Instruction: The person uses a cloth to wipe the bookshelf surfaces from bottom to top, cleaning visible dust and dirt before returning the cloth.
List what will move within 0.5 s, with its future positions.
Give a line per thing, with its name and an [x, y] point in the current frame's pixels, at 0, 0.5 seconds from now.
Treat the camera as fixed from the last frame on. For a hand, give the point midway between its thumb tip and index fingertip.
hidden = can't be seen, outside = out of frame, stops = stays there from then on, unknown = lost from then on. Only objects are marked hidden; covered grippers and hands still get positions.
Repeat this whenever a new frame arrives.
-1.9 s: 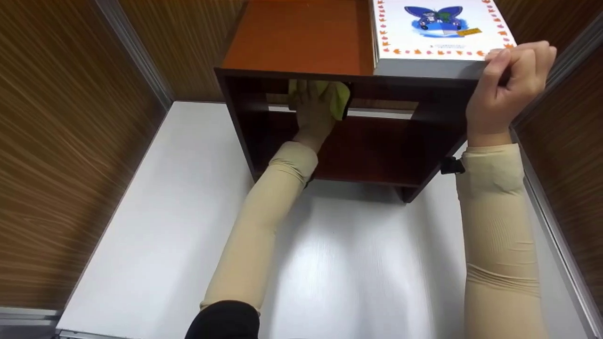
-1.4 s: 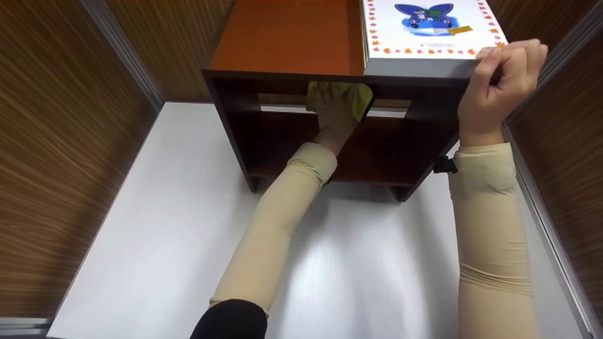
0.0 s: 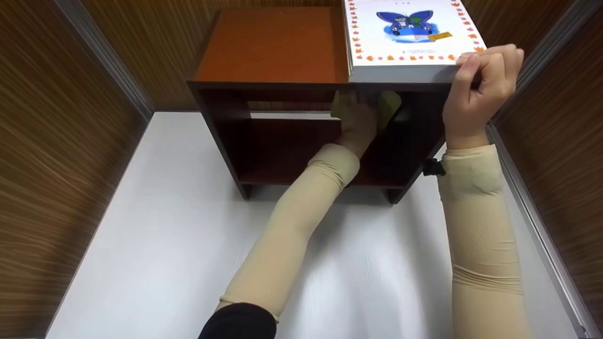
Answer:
yellow-green cleaning cloth: [369, 106] [335, 105]
left hand: [380, 107] [346, 97]

